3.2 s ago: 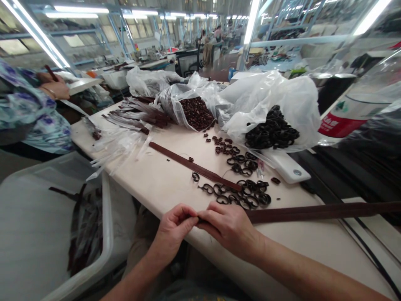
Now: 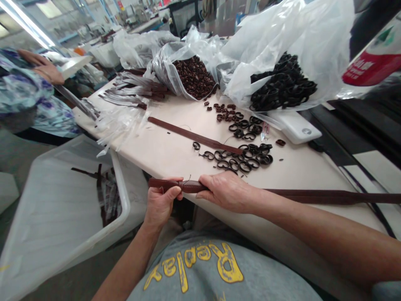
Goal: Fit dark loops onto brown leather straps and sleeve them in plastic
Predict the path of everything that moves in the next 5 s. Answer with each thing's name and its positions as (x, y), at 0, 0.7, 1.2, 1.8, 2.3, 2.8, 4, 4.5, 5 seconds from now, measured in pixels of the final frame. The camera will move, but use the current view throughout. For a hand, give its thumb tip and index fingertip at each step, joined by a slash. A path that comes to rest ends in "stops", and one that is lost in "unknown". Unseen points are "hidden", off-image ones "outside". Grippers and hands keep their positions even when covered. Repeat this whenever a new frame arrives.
brown leather strap: (276, 196) (209, 206) (226, 198) (156, 198) (321, 210) hidden (312, 162) (233, 181) (231, 169)
small dark loop: (178, 186) (193, 206) (164, 196) (91, 218) hidden hidden hidden hidden hidden
left hand: (181, 188)/(179, 180) (193, 216)/(189, 202) (165, 197)/(167, 190) (90, 223)/(100, 208) (173, 217)/(170, 189) (176, 154)/(180, 143) (209, 174)/(205, 152) (189, 158)/(190, 150) (145, 133)/(142, 131)
right hand: (196, 193)/(205, 190) (194, 220)/(198, 220) (199, 198)/(211, 207) (186, 246)/(176, 235) (284, 112)/(264, 103) unknown

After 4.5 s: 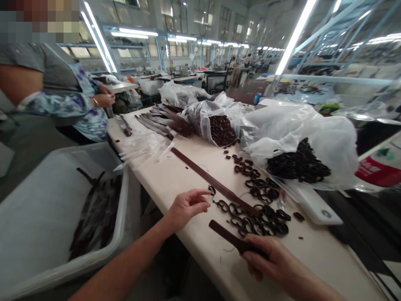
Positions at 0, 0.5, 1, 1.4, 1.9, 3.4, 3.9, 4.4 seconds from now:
brown leather strap: (251, 249) (249, 232) (264, 248) (280, 264) (230, 288) (162, 235) (170, 238) (178, 273)
clear plastic sleeve: hidden hidden (174, 155) (193, 186) (149, 221) (153, 255) (141, 244) (142, 243)
left hand: (210, 206)/(210, 196) (166, 161)/(164, 159) (176, 158)/(174, 163) (188, 206)/(186, 207) (185, 244)/(183, 242) (159, 277)/(161, 264) (146, 247)/(145, 252) (143, 242)/(144, 245)
right hand: (244, 251)/(251, 266) (243, 236)/(250, 252) unknown

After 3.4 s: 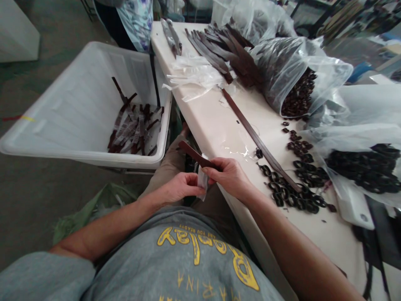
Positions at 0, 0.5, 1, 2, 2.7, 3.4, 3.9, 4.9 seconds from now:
brown leather strap: (216, 168) (226, 173) (224, 198) (203, 187) (199, 182) (212, 203) (209, 193) (208, 185)
clear plastic sleeve: (202, 178) (189, 166) (191, 166) (181, 152) (167, 158) (198, 175) (196, 164) (200, 169)
left hand: (205, 194)/(206, 187) (194, 170)/(192, 173) (191, 166)/(192, 168) (189, 162)/(191, 166) (183, 169)/(184, 157) (196, 176)/(198, 179) (201, 164)/(205, 167) (199, 164)/(204, 164)
right hand: (202, 169)/(202, 172) (219, 174)/(219, 184) (220, 201)/(228, 213) (204, 192)/(207, 204) (213, 197)/(207, 183) (208, 198)/(208, 212) (209, 192)/(209, 206) (209, 191)/(209, 204)

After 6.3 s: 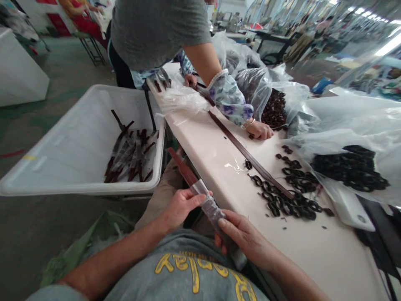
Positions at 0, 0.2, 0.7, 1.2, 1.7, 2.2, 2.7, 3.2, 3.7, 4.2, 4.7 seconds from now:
brown leather strap: (214, 214) (218, 219) (227, 222) (220, 220) (210, 206) (212, 205) (214, 206) (217, 198) (211, 207) (213, 203) (221, 198)
clear plastic sleeve: (213, 212) (218, 219) (233, 228) (226, 230) hidden hidden hidden hidden hidden hidden hidden
small dark loop: hidden (245, 136) (245, 136) (245, 136) (245, 136) (245, 136) (245, 136) (245, 136) (245, 136) (248, 140) (209, 189)
left hand: (205, 193)/(209, 191) (191, 178)/(197, 175) (187, 184)/(188, 185) (196, 200)/(200, 191) (205, 204)/(200, 208) (215, 205)/(207, 218) (217, 209)/(215, 204) (218, 197)/(217, 196) (246, 135)/(250, 133) (253, 142)/(248, 140) (215, 187)/(215, 186)
right hand: (218, 220)/(216, 232) (226, 226)/(224, 240) (241, 242)/(244, 251) (228, 229)/(217, 211) (210, 213)/(209, 210) (213, 210)/(214, 212) (217, 214)/(216, 217) (218, 209)/(217, 211) (214, 213)/(215, 215) (216, 210)/(217, 212) (225, 202)/(222, 208)

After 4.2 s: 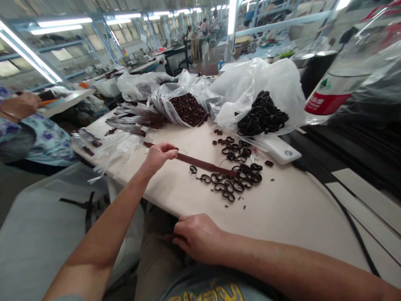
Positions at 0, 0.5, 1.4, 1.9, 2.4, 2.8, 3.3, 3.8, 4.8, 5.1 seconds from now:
brown leather strap: (170, 237) (168, 231) (172, 229) (172, 234) (168, 237) (168, 240) (167, 238) (160, 238) (143, 243) (146, 254)
clear plastic sleeve: hidden hidden hidden hidden hidden hidden hidden (159, 239) (143, 243) (143, 252)
small dark loop: (177, 150) (154, 229) (163, 227) (165, 234) (151, 234) (162, 237) (156, 234) (135, 229) hidden hidden
left hand: (177, 152)/(177, 151) (149, 230)/(159, 222) (156, 229)/(163, 222) (160, 236)/(165, 228) (147, 234)/(152, 227) (159, 241)/(164, 230) (153, 237)/(157, 228) (130, 232)/(137, 225) (154, 249)/(166, 230) (109, 237)/(126, 215)
right hand: (175, 243)/(180, 242) (171, 233)/(175, 239) (169, 239)/(173, 234) (172, 243)/(182, 241) (169, 251)/(179, 243) (172, 249)/(182, 251) (170, 249)/(180, 247) (163, 254)/(169, 248) (163, 252)/(177, 260) (160, 260)/(176, 266)

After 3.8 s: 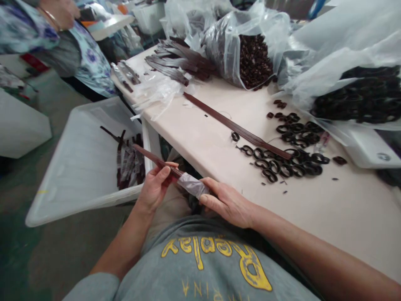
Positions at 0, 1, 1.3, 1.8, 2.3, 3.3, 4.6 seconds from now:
brown leather strap: (191, 184) (200, 177) (198, 185) (202, 183) (202, 184) (195, 189) (118, 150)
clear plastic sleeve: (193, 185) (203, 176) (198, 183) (197, 174) (193, 173) (191, 179) (120, 152)
left hand: (170, 169)/(173, 166) (192, 190)/(202, 180) (156, 164)/(168, 153) (185, 178)/(197, 163) (190, 186)/(206, 186) (155, 176)/(159, 159) (203, 184)/(209, 180)
right hand: (196, 197)/(198, 195) (195, 195)/(202, 206) (193, 200)/(201, 210) (200, 192)/(201, 201) (202, 193)/(194, 182) (198, 208)/(195, 203) (248, 135)/(254, 135)

